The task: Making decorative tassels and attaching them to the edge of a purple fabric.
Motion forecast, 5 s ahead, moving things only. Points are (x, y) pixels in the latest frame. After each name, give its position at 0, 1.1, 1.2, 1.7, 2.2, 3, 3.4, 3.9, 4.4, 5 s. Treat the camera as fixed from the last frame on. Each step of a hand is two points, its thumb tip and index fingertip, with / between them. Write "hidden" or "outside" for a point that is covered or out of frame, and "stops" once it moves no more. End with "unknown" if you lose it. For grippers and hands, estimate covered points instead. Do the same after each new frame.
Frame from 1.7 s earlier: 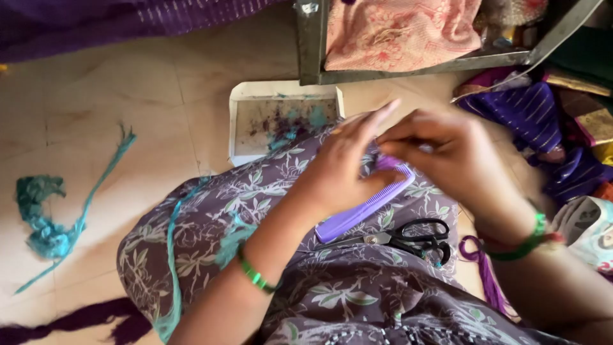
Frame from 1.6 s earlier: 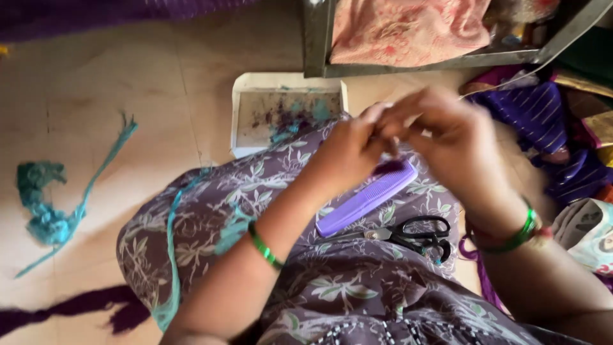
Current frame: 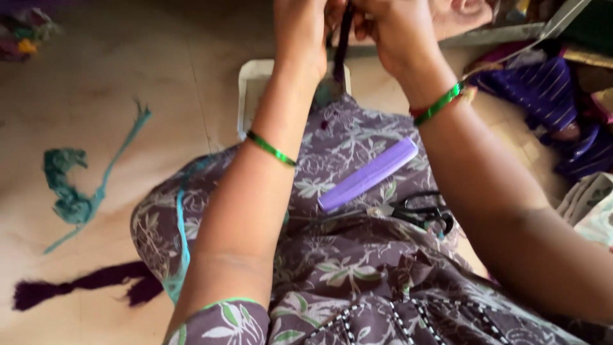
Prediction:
dark purple thread bundle: (342, 48) (334, 39) (333, 40) (339, 34) (343, 35) (335, 26) (337, 41) (324, 15) outside outside
right hand: outside/(348, 1) outside outside outside outside outside outside outside outside outside

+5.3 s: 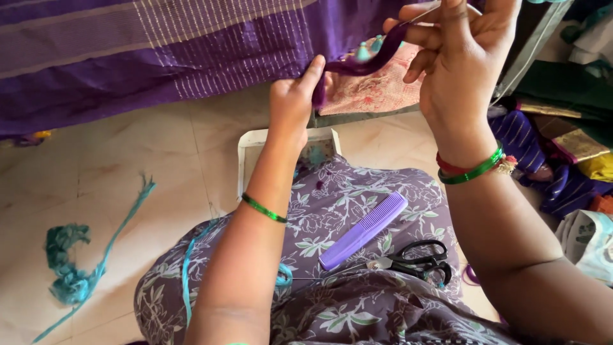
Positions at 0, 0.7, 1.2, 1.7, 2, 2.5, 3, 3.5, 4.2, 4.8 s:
dark purple thread bundle: (351, 68) (366, 52) (312, 116) (312, 112) (325, 116) (312, 120) (331, 119) (333, 118) (314, 119) (330, 121)
thin metal needle: (423, 13) (452, 8) hidden hidden hidden hidden hidden hidden hidden hidden
left hand: (321, 60)/(329, 74) (311, 71)/(318, 80) (307, 81)/(319, 82) (309, 93)/(318, 91) (293, 84)/(302, 78) (310, 96)/(308, 99) (316, 64)/(325, 78) (312, 69)/(322, 85) (311, 92)/(321, 88) (320, 74)/(326, 89)
right hand: outside outside (339, 140)/(335, 146) (311, 65)/(317, 76) (315, 79)/(313, 96) (315, 73)/(311, 83) (328, 88)/(320, 105) (329, 86)/(319, 102) (322, 92)/(319, 96) (325, 86)/(319, 92)

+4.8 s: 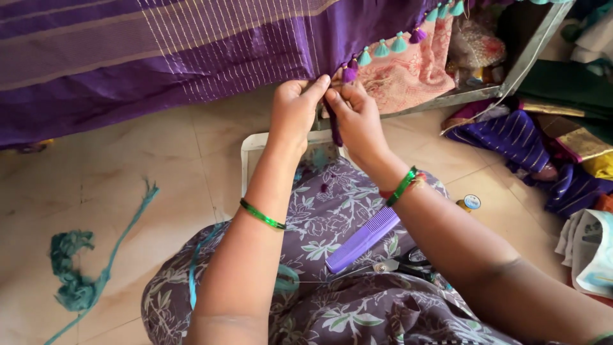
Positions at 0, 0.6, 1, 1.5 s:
left hand: (325, 76)/(331, 91) (327, 78)/(331, 97) (328, 105)/(325, 107) (319, 84)/(326, 101)

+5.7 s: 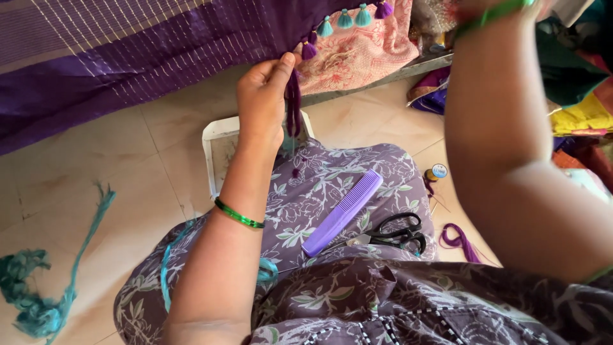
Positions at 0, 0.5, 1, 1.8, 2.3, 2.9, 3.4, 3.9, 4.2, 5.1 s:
dark purple thread bundle: (293, 103) (299, 103) (300, 102) (308, 105) (297, 109) (294, 119) (291, 121) (288, 113) (288, 121) (283, 125)
thin gold thread: hidden (315, 71) (326, 55) (297, 106) (298, 112) (298, 119) (298, 118) (288, 95) (289, 76) (284, 75)
left hand: (289, 58)/(298, 61) (287, 60)/(297, 62) (276, 61)/(287, 59) (291, 78)/(302, 74) (280, 70)/(292, 71) (277, 84)/(289, 87) (275, 83)/(286, 85) (287, 80)/(295, 87) (289, 81)/(293, 86) (271, 76)/(266, 70)

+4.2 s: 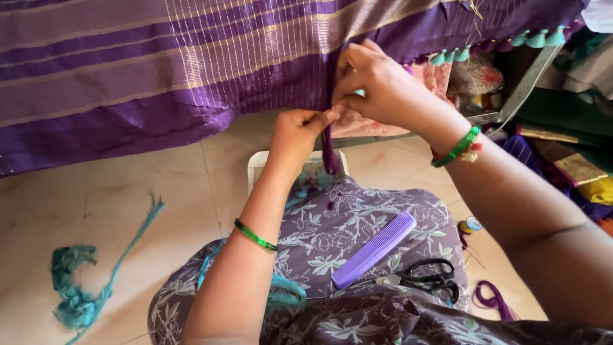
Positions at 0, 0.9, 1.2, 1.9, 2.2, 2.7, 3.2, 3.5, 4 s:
left hand: (334, 114)/(336, 118) (322, 111)/(319, 106) (321, 118)/(323, 118) (327, 118)/(325, 115) (321, 116)/(318, 114) (326, 119)/(330, 117) (328, 119)/(321, 116) (317, 119)/(317, 114) (336, 119)/(333, 116)
right hand: (345, 105)/(339, 98) (310, 89)/(312, 88) (320, 96)/(321, 92) (322, 105)/(314, 103) (314, 98)/(313, 95) (351, 117)/(343, 113) (326, 113)/(317, 105) (320, 101)/(317, 97) (345, 110)/(344, 112)

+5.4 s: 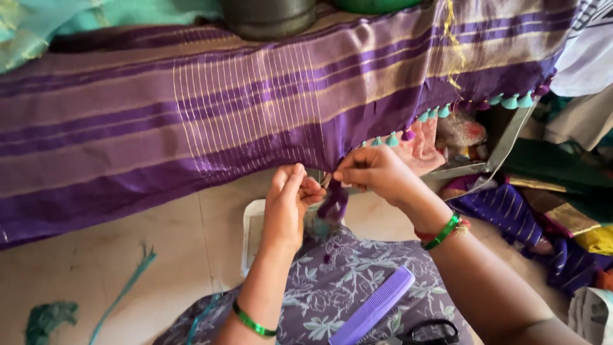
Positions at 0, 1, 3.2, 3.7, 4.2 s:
thin gold thread: (324, 179) (326, 181) hidden hidden (354, 191)
left hand: (299, 167)/(307, 175) (319, 180)/(320, 185) (336, 166)/(325, 178) (340, 160)/(344, 171) (341, 174)/(350, 177)

